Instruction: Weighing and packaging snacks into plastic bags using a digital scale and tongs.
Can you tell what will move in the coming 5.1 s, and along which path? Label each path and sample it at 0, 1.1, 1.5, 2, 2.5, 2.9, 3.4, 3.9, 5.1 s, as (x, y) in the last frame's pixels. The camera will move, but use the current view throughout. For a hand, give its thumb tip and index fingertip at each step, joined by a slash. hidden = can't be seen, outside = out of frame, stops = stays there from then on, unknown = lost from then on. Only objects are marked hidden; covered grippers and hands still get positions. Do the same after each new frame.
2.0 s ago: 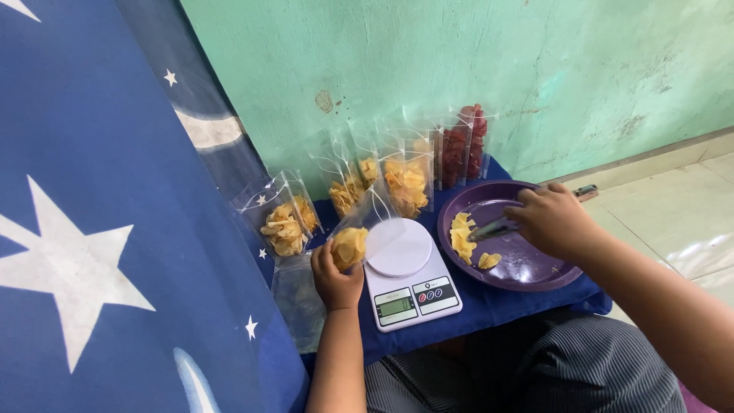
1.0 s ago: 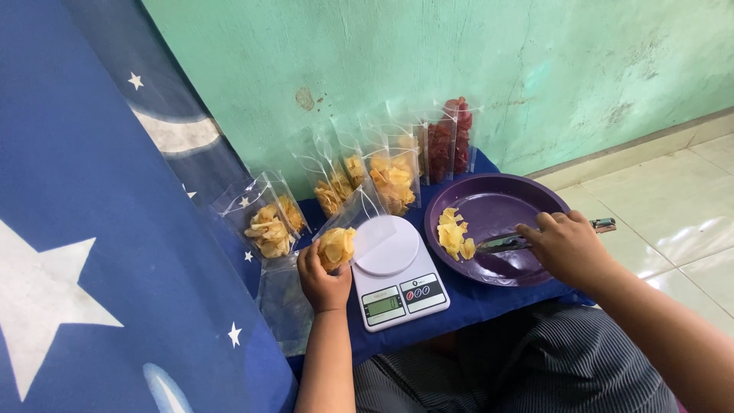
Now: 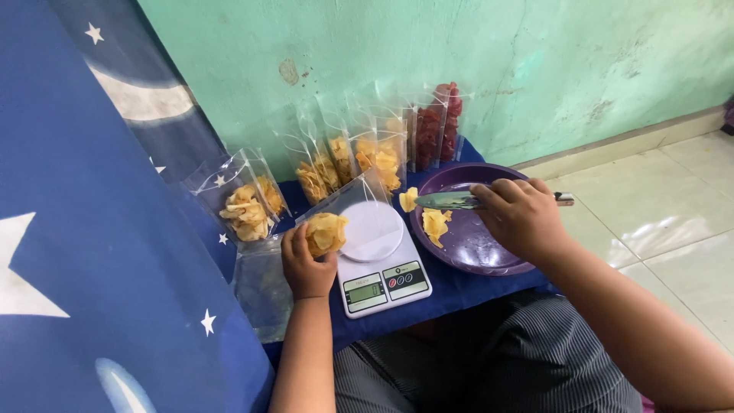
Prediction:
clear bag of yellow chips: (342, 219) (312, 216) (337, 206) (347, 201) (347, 201) (347, 201) (347, 201) (345, 195) (282, 180)
left hand: (327, 244)/(308, 224) (325, 238)/(302, 229) (362, 233)/(341, 226) (308, 236)/(308, 228) (302, 236)/(313, 235) (300, 235)/(312, 236) (308, 236)/(313, 235) (369, 227)/(344, 219) (319, 202)/(294, 201)
right hand: (477, 208)/(472, 189) (475, 209)/(490, 200) stops

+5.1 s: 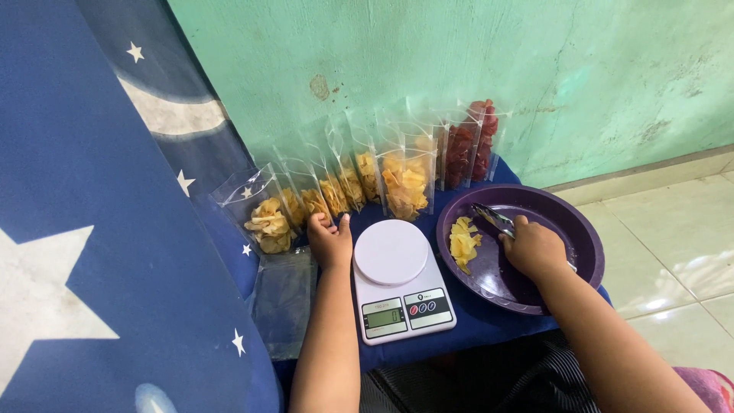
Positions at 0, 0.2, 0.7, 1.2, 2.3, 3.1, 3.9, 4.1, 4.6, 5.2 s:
clear bag of yellow chips: (290, 201) (290, 201) (290, 201) (304, 201) (407, 217) stops
left hand: (346, 218)/(322, 216) (341, 210)/(311, 207) (345, 211)/(302, 216) (345, 218)/(317, 219) (420, 274)/(398, 253) (340, 244)/(349, 257) (340, 243)/(348, 257) (341, 243)/(348, 257) (340, 243)/(349, 258) (424, 258)/(387, 221)

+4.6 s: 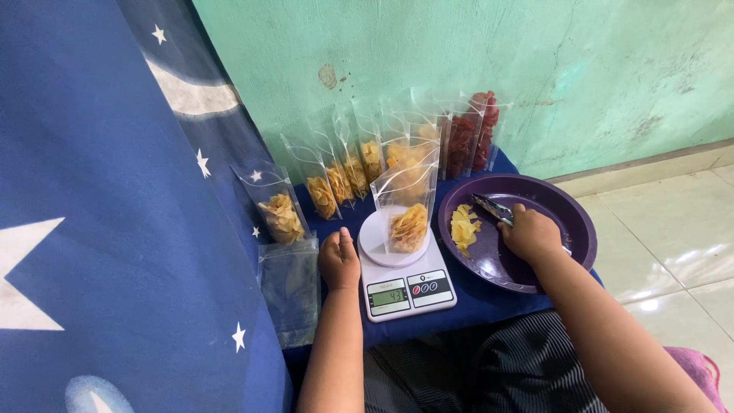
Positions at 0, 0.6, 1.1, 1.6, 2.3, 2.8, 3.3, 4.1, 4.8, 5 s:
metal tongs: (513, 219) (511, 220) (512, 224) (528, 214) (543, 230) (537, 222) (526, 215) (534, 213) (520, 205) (524, 196)
clear bag of yellow chips: (406, 212) (403, 208) (379, 220) stops
left hand: (341, 230)/(350, 245) (424, 245)/(388, 209) (360, 239)/(351, 222) (353, 242)/(345, 222) (354, 242)/(346, 223) stops
right hand: (502, 225)/(519, 218) (500, 227)/(517, 217) (503, 230)/(517, 218) (519, 226)/(525, 205) (543, 233)/(524, 210) (530, 235)/(524, 207) (527, 208)/(515, 214) (523, 227)/(528, 207) (538, 194)/(515, 224) (543, 189)/(512, 214)

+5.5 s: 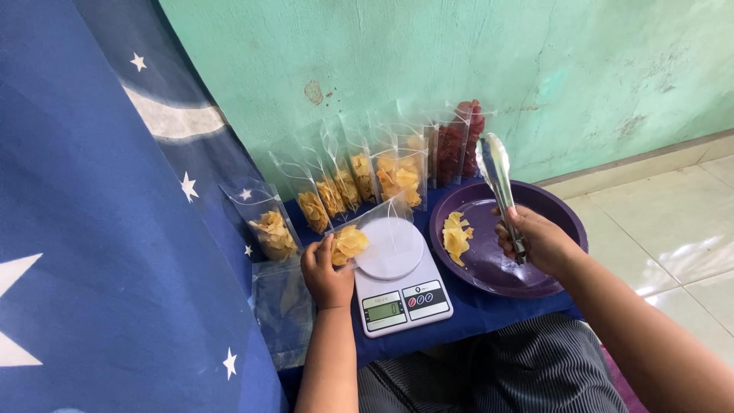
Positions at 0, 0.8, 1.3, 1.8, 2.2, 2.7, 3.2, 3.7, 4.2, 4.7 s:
metal tongs: (503, 197) (526, 219) (526, 214) (517, 223) (523, 217) (523, 226) (524, 223) (520, 223) (497, 205) (497, 194)
clear bag of yellow chips: (365, 231) (349, 227) (348, 224) (359, 229) (360, 229) (360, 230) (362, 230) (363, 229) (363, 232) (340, 220)
right hand: (511, 203)/(497, 216) (521, 234)/(522, 207) (528, 219)/(520, 201) (524, 225)/(509, 214) (527, 222)/(518, 205) (523, 234)/(518, 214) (526, 226)/(516, 212) (521, 226)/(513, 213) (494, 209)/(486, 198) (498, 213)/(511, 185)

